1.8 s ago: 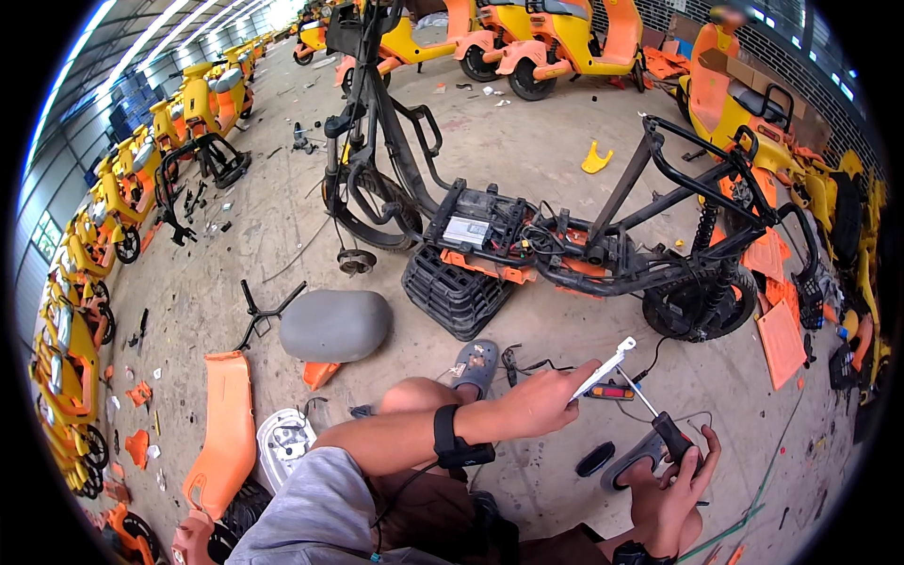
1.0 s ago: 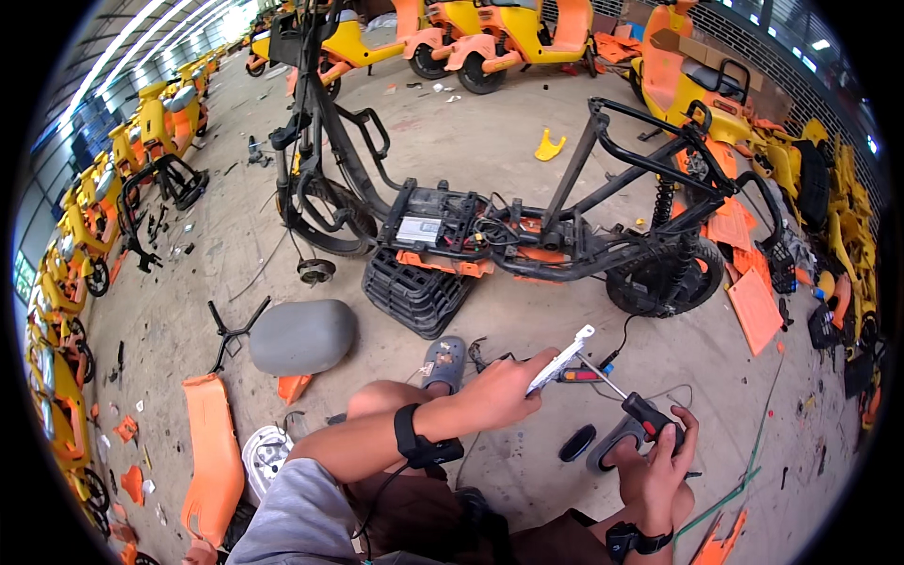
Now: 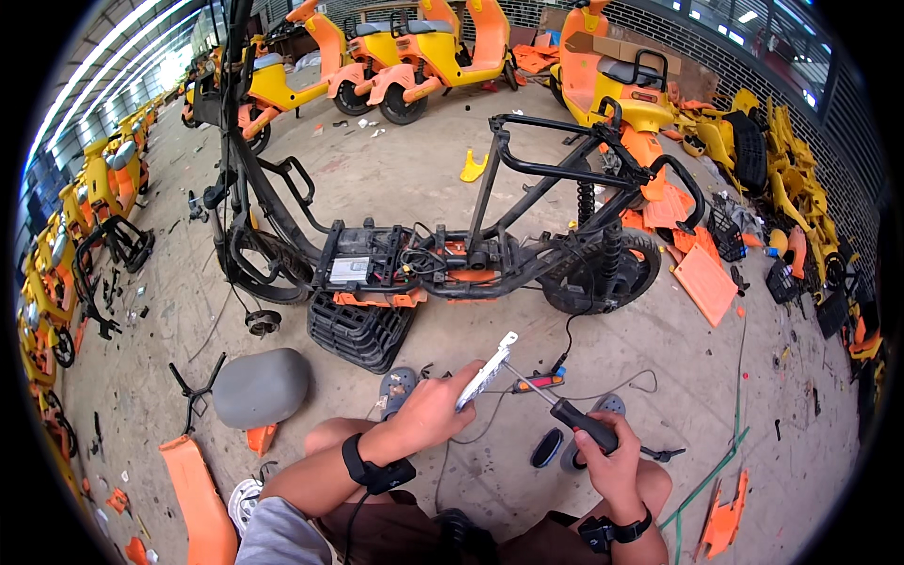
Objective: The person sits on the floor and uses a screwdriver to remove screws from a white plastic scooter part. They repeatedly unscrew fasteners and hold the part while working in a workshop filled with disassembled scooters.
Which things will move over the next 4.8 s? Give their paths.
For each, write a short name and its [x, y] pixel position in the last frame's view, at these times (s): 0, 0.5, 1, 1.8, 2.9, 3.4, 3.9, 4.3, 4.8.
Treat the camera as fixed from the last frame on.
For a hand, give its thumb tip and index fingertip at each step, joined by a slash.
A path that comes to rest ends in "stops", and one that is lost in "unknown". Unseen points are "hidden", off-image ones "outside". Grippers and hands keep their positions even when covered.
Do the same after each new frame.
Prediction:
right hand: [578, 435]/[590, 419] [586, 426]/[588, 420] [577, 433]/[582, 422] [578, 431]/[577, 430] [578, 429]/[576, 419] [568, 437]/[578, 416] [571, 437]/[577, 419] [576, 429]/[577, 411] [593, 438]/[619, 407]

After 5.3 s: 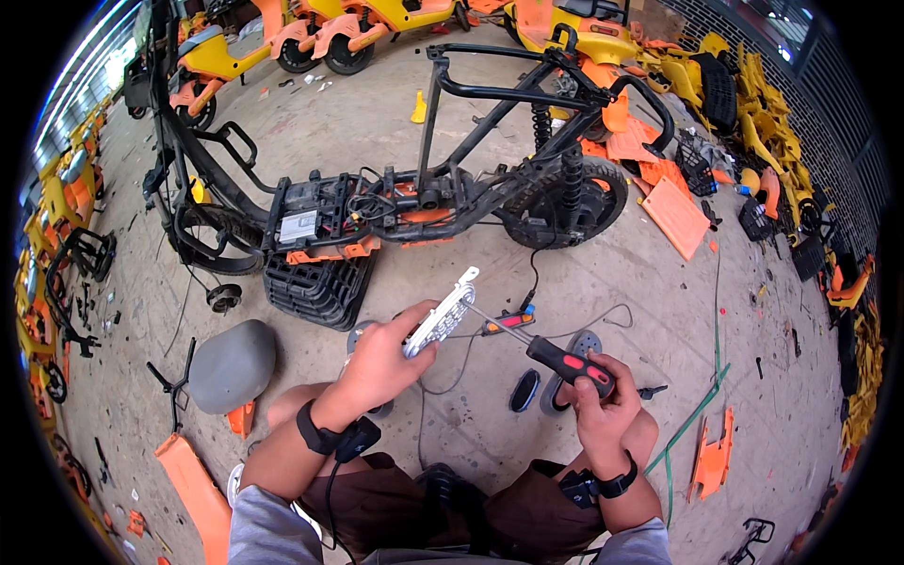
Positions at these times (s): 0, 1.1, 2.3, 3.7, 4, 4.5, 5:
white plastic scooter light housing: [442, 315] [439, 318] [436, 320] [431, 284] stops
black and red screwdriver: [537, 346] [528, 345] [523, 348] [548, 335] [521, 363] stops
left hand: [432, 346]/[437, 304] [430, 349]/[434, 310] [424, 352]/[431, 311] [390, 274]/[420, 266] [385, 272]/[419, 258] stops
right hand: [573, 381]/[591, 358] [560, 381]/[582, 340] [554, 380]/[569, 354] [591, 369]/[585, 349] [579, 382]/[573, 356] [591, 382]/[581, 355] [594, 380]/[585, 353]

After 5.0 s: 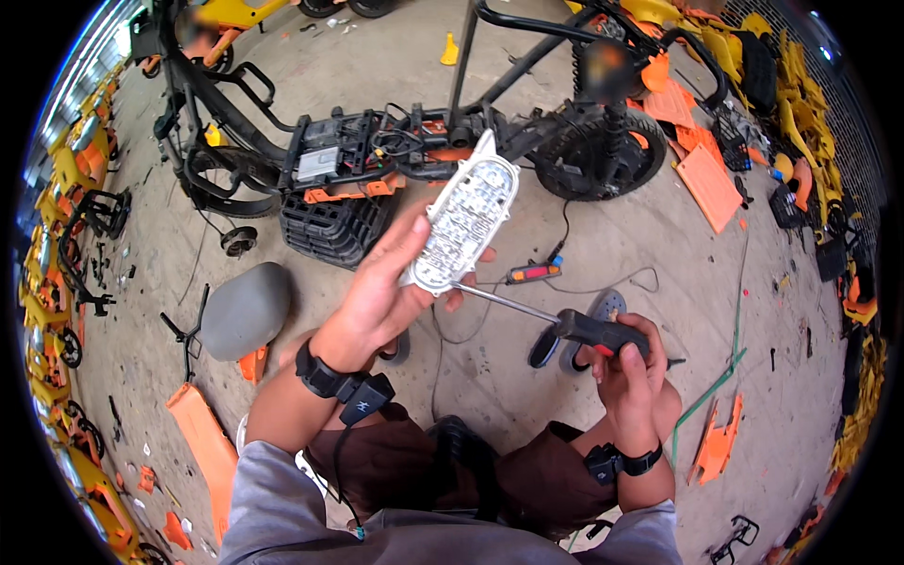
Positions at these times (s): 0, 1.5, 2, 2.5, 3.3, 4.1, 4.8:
white plastic scooter light housing: [465, 222] [422, 226] [415, 241] [420, 244] [424, 236] [430, 223] [452, 232]
black and red screwdriver: [562, 323] [482, 390] [488, 374] [493, 372] [497, 334] [578, 315] [553, 334]
left hand: [420, 210]/[458, 194] [465, 248]/[457, 229] [449, 243]/[454, 240] [455, 242]/[454, 243] [446, 224]/[450, 226] [393, 188]/[451, 190] [411, 192]/[485, 197]
right hand: [631, 348]/[623, 318] [480, 380]/[480, 387] [489, 376]/[496, 375] [495, 374]/[501, 372] [515, 339]/[512, 337] [634, 332]/[595, 325] [615, 349]/[573, 337]

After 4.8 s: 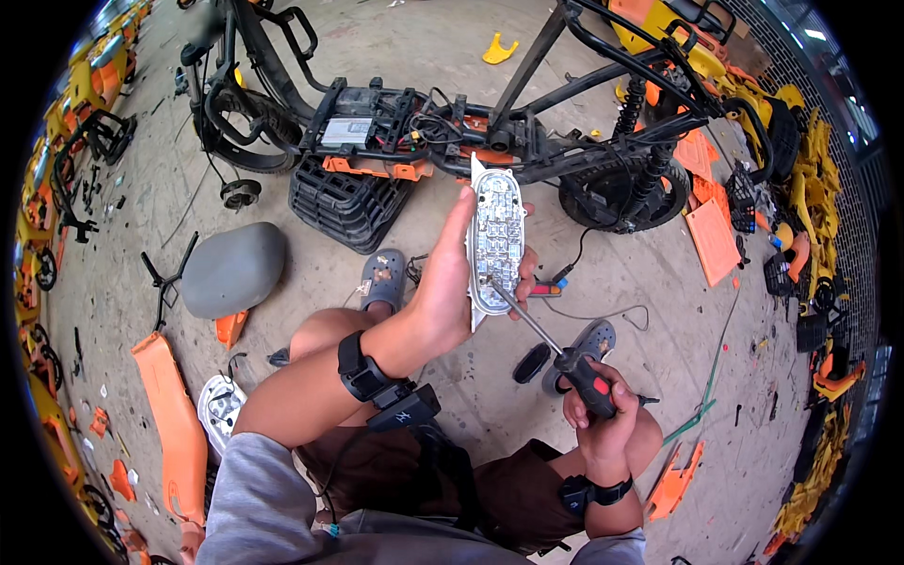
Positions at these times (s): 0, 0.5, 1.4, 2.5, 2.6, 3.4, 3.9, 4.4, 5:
white plastic scooter light housing: [496, 240] [497, 246] [493, 242] [508, 253] [509, 254] [501, 247] stops
left hand: [463, 188]/[534, 212] [469, 195]/[535, 220] [473, 196]/[530, 216] [501, 289]/[543, 229] [502, 288]/[544, 231] [487, 282]/[538, 218] [484, 284]/[535, 216] [494, 247]/[537, 222] [496, 227]/[533, 226]
right hand: [623, 382]/[582, 363] [617, 383]/[579, 360] [615, 386]/[577, 369] [621, 383]/[580, 366] [620, 383]/[579, 365] [633, 397]/[589, 374] [637, 401]/[595, 376] [631, 403]/[593, 376] [627, 401]/[592, 375]

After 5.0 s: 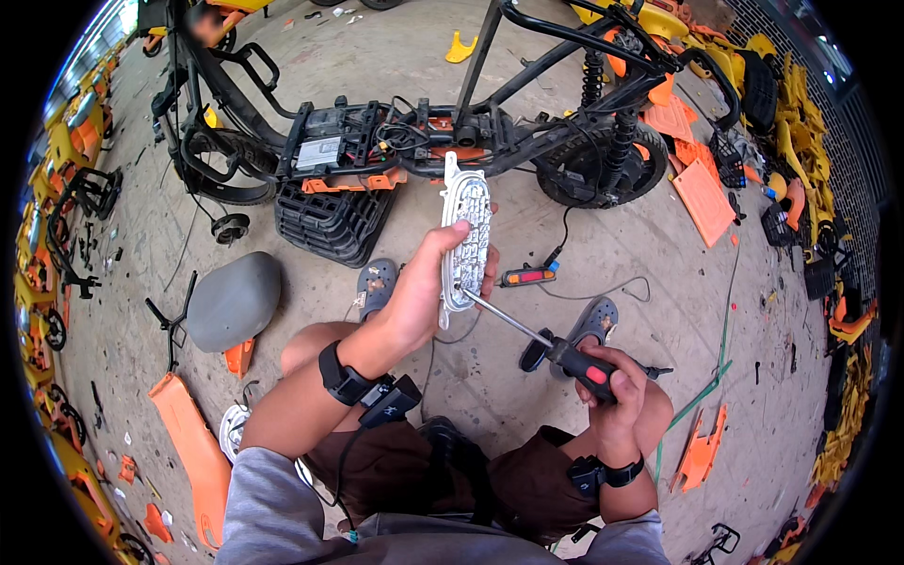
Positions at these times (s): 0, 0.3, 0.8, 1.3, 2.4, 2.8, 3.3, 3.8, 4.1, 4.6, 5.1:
white plastic scooter light housing: [466, 240] [466, 241] [473, 242] [475, 248] [465, 246] [460, 250] [469, 251] [473, 248] [471, 246] [485, 245] [484, 242]
black and red screwdriver: [554, 347] [551, 346] [551, 352] [549, 351] [549, 333] [543, 330] [543, 336] [552, 332] [551, 330] [560, 330] [557, 324]
left hand: [454, 218]/[496, 212] [436, 205]/[488, 216] [448, 210]/[488, 248] [458, 217]/[489, 248] [460, 210]/[478, 238] [457, 213]/[475, 246] [464, 209]/[483, 241] [473, 214]/[485, 236] [472, 213]/[482, 241] [484, 219]/[492, 242] [485, 215]/[496, 231]
right hand: [621, 372]/[584, 351] [617, 373]/[584, 351] [604, 384]/[588, 357] [606, 376]/[587, 356] [601, 355]/[611, 324] [598, 347]/[606, 322] [597, 347]/[596, 334] [618, 342]/[607, 329] [621, 341]/[609, 324] [632, 341]/[619, 314] [612, 351]/[621, 314]

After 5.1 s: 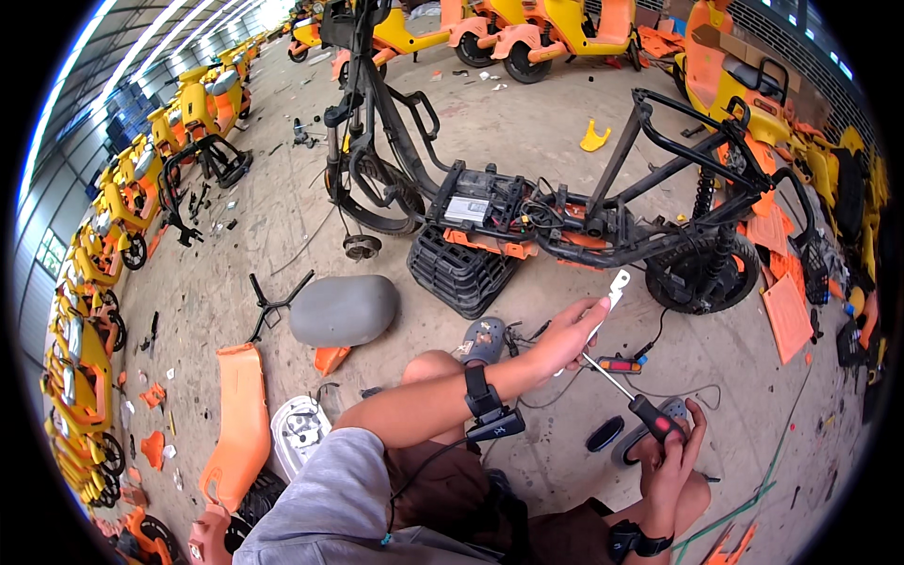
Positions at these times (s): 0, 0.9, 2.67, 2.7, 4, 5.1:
white plastic scooter light housing: [597, 319] [584, 314] [593, 320] [594, 320] [578, 321] [570, 316]
black and red screwdriver: [636, 403] [628, 397] [631, 401] [631, 400] [619, 399] [616, 398]
left hand: [605, 297]/[608, 313] [588, 286]/[593, 312] [600, 298]/[602, 322] [600, 299]/[601, 322] [584, 295]/[587, 315] [574, 286]/[577, 316]
right hand: [674, 434]/[689, 404] [663, 431]/[688, 396] [666, 428]/[682, 407] [666, 428]/[682, 407] [647, 423]/[662, 402] [638, 428]/[648, 411]

